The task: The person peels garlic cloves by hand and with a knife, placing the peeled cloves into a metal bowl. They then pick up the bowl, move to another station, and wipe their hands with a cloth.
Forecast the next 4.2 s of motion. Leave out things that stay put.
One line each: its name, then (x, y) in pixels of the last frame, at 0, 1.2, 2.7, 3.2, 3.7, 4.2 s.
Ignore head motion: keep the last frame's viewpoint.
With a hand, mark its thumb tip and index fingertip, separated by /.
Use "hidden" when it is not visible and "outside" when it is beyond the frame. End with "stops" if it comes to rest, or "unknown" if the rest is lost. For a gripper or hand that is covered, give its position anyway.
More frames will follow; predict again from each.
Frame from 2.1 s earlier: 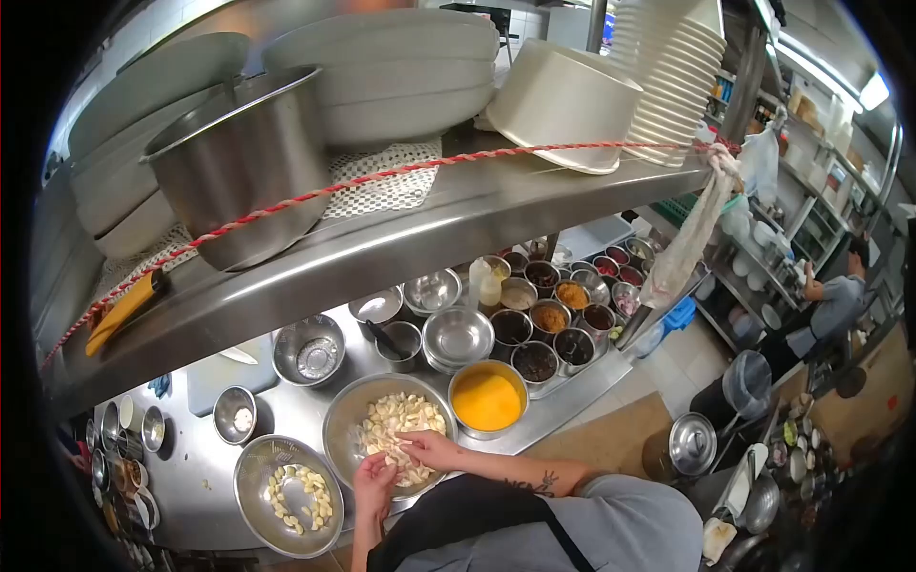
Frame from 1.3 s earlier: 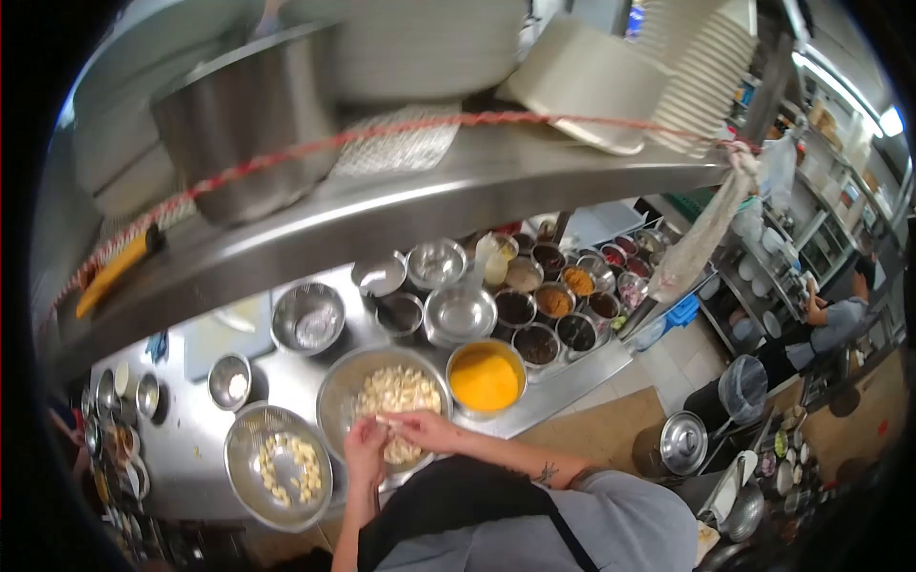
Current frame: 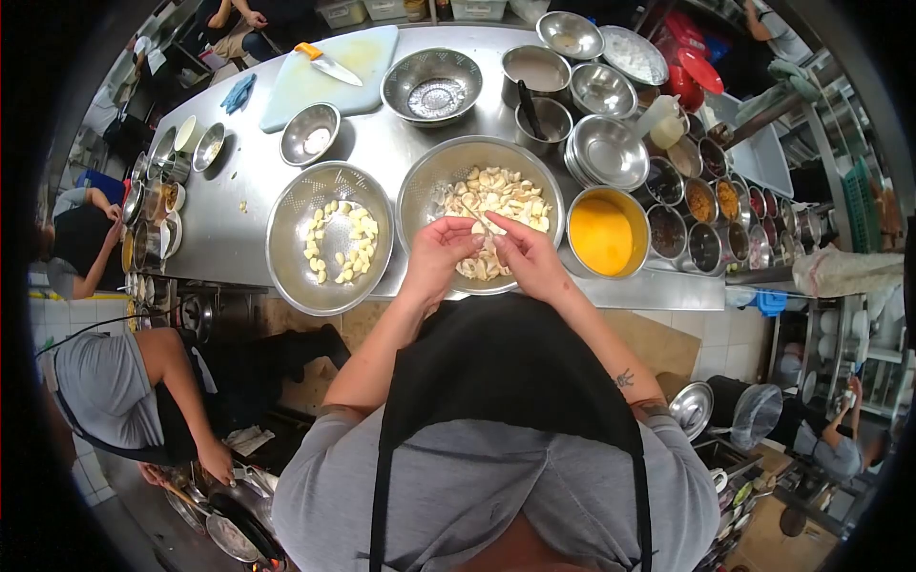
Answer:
paring knife with yellow handle: (482, 225) (499, 241) (477, 228) (476, 227) hidden hidden
left hand: (478, 239)/(475, 225) (477, 238)/(479, 221) (467, 230)/(461, 221) (468, 238)/(467, 224) (467, 247)/(472, 230) (411, 253)/(404, 262)
right hand: (495, 245)/(487, 215) (505, 235)/(487, 231) (487, 247)/(478, 221) (492, 245)/(483, 229) (510, 232)/(504, 220) (492, 237)/(501, 215)

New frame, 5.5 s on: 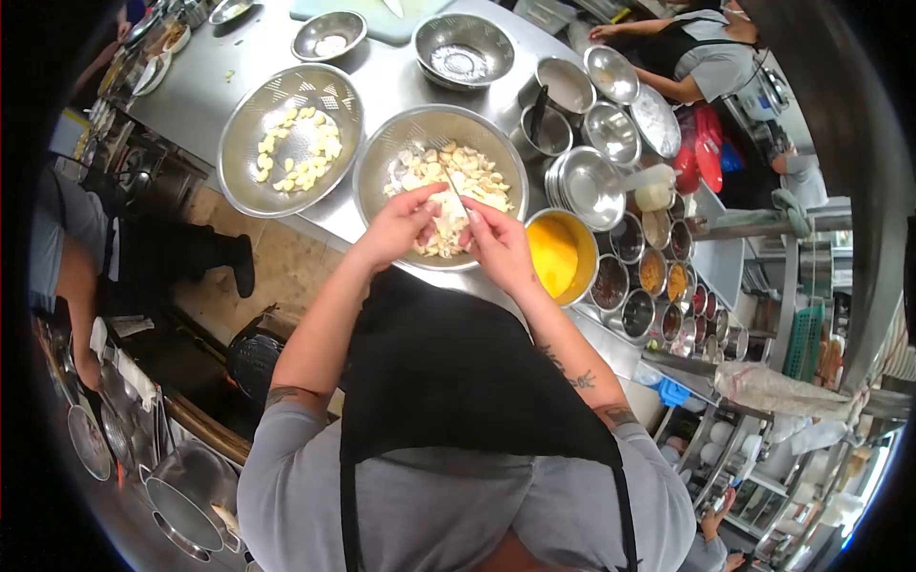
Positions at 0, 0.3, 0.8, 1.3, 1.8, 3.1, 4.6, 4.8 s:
paring knife with yellow handle: (464, 206) (478, 194) (437, 204) (427, 203) (407, 208) (401, 189) (418, 189) (408, 188)
garlic clove: (438, 199) (446, 184) (426, 190) (417, 189) (413, 193) (394, 174) (414, 167) (410, 170)
left hand: (437, 207)/(449, 190) (442, 186)/(455, 175) (420, 202)/(438, 180) (414, 200)/(434, 185) (397, 214)/(417, 186) (376, 196)/(391, 165) (385, 174)/(404, 148) (391, 185)/(404, 156)
right hand: (472, 217)/(462, 202) (477, 220)/(475, 193) (446, 230)/(448, 188) (440, 225)/(432, 196) (422, 230)/(421, 183) (414, 213)/(404, 176) (423, 213)/(427, 171) (416, 209)/(418, 161)

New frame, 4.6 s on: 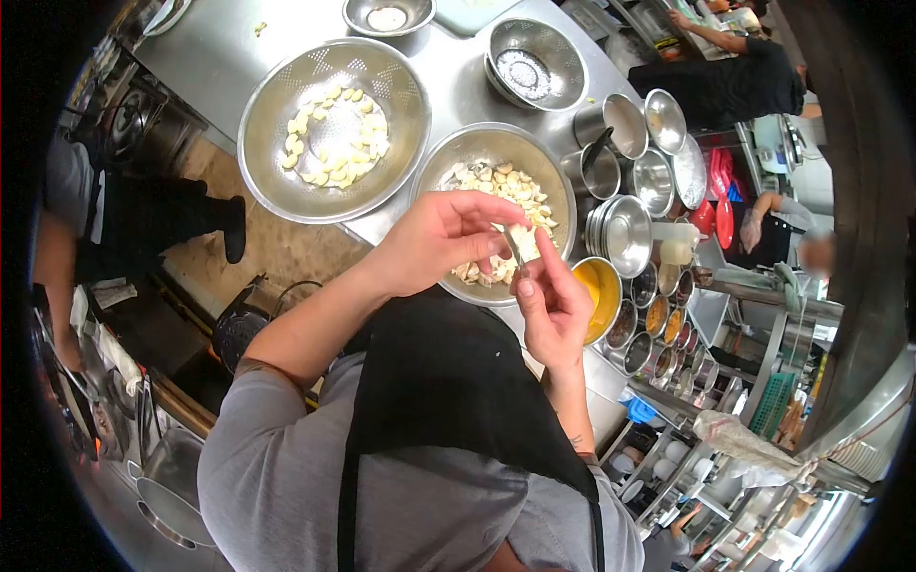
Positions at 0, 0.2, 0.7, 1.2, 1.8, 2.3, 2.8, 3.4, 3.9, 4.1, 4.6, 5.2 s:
paring knife with yellow handle: (518, 257) (513, 259) (514, 253) (545, 241) (523, 246) (516, 243) (506, 254) (527, 238) (526, 248) (528, 245) (525, 253) (529, 254)
garlic clove: (524, 239) (518, 240) (518, 241) (512, 237) (493, 232) (503, 235) (504, 226) (499, 217) hidden hidden hidden hidden
left hand: (498, 245)/(521, 217) (495, 252)/(514, 222) (498, 250)/(516, 222) (499, 249)/(515, 213) (490, 239)/(502, 226) (493, 236)/(502, 225) (493, 239)/(505, 202) (486, 218)/(491, 197) (360, 130)/(363, 113) (404, 121)/(409, 104) (496, 182)/(502, 178) (480, 202)/(483, 192)
right hand: (521, 285)/(532, 242) (515, 280)/(531, 234) (521, 270)/(526, 236) (540, 263)/(549, 230) (523, 264)/(531, 234) (518, 265)/(523, 233) (510, 272)/(521, 232) (530, 252)/(520, 235) (533, 244)/(527, 225) (535, 241)/(534, 226) (539, 242)/(530, 241) (542, 244)/(534, 244)

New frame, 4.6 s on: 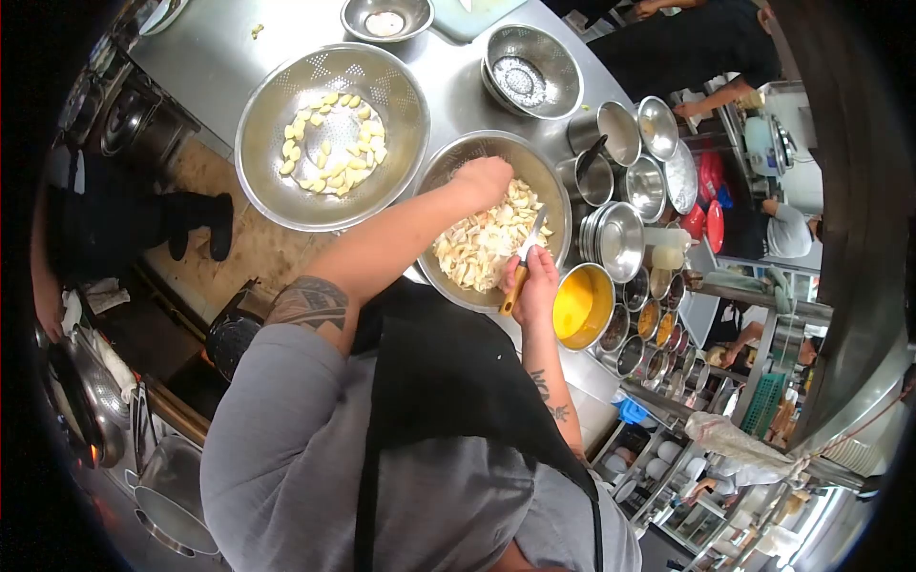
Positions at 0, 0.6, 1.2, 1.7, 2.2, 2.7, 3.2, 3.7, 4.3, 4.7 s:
paring knife with yellow handle: (521, 260) (525, 262) (528, 251) (513, 243) (508, 241) (503, 239) (503, 240) (509, 241) stops
garlic clove: hidden hidden (503, 236) (506, 247) (501, 248) (495, 248) (502, 246) (496, 258) stops
left hand: (492, 190)/(498, 185) (477, 210)/(480, 200) (505, 228)/(504, 227) (505, 250)/(509, 246) (506, 262)/(512, 260) (501, 261)/(502, 255) (501, 252)/(502, 250) (494, 267)/(492, 264) (499, 261)/(507, 249) (495, 260)/(505, 249)
right hand: (536, 249)/(526, 249) (538, 251)/(530, 252) (535, 250)/(522, 233) (516, 257)/(512, 237) (508, 264)/(507, 246) (507, 264)/(503, 247) (504, 266)/(504, 246) (501, 270)/(496, 262) (523, 257)/(515, 261) (519, 258)/(511, 259)

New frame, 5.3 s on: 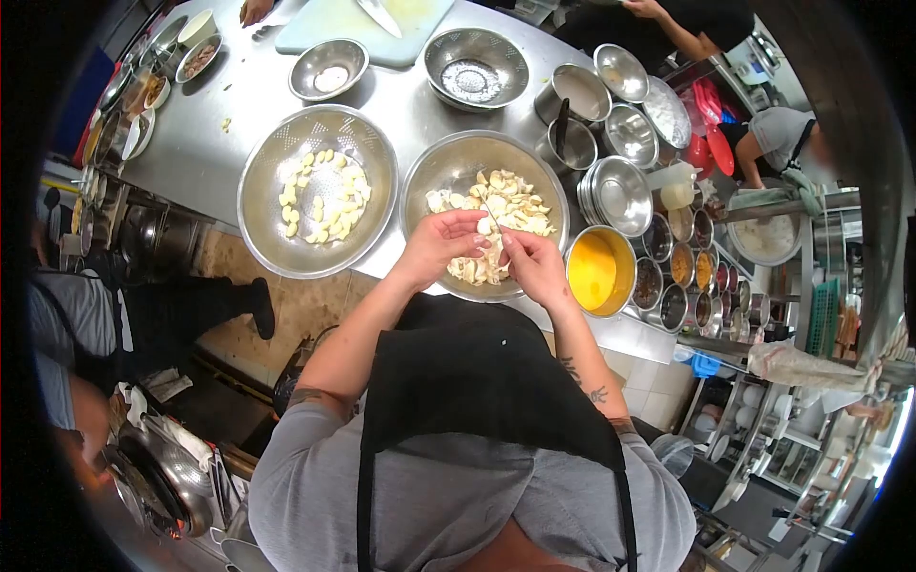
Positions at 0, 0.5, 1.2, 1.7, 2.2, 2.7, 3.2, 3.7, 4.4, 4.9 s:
right hand: (506, 241)/(496, 230) (496, 254)/(489, 228) (494, 252)/(492, 222) (501, 243)/(492, 227) (505, 240)/(494, 222) (503, 242)/(503, 219) (492, 253)/(494, 222) (502, 242)/(493, 221) (505, 234)/(492, 221) (494, 246)/(489, 222)

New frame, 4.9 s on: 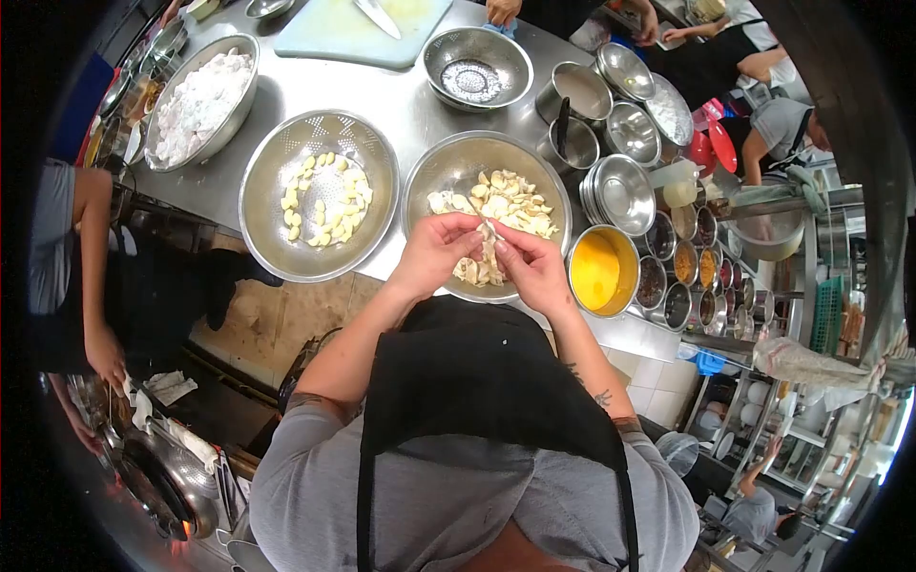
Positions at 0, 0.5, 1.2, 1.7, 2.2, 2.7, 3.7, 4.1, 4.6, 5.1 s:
paring knife with yellow handle: (494, 233) (501, 232) (510, 221) (523, 226) (511, 226) (497, 225) (493, 228) (486, 240) (502, 230) (494, 238)
garlic clove: (485, 227) (485, 227) (474, 223) (464, 214) (471, 217) (485, 216) (483, 223) (483, 233) stops
left hand: (481, 236)/(488, 228) (477, 228)/(486, 218) (471, 230)/(479, 213) (458, 219)/(469, 207) (459, 216)/(475, 203) (484, 222)/(494, 207) (477, 231)/(487, 209) (480, 243)/(487, 221) (491, 239)/(494, 217) (485, 243)/(490, 223)
right hand: (496, 248)/(491, 223) (507, 236)/(490, 225) (514, 230)/(501, 223) (515, 234)/(515, 213) (516, 239)/(512, 219) (506, 250)/(507, 216) (506, 255)/(501, 222) (507, 266)/(497, 229) (516, 259)/(507, 228) (513, 265)/(504, 226)

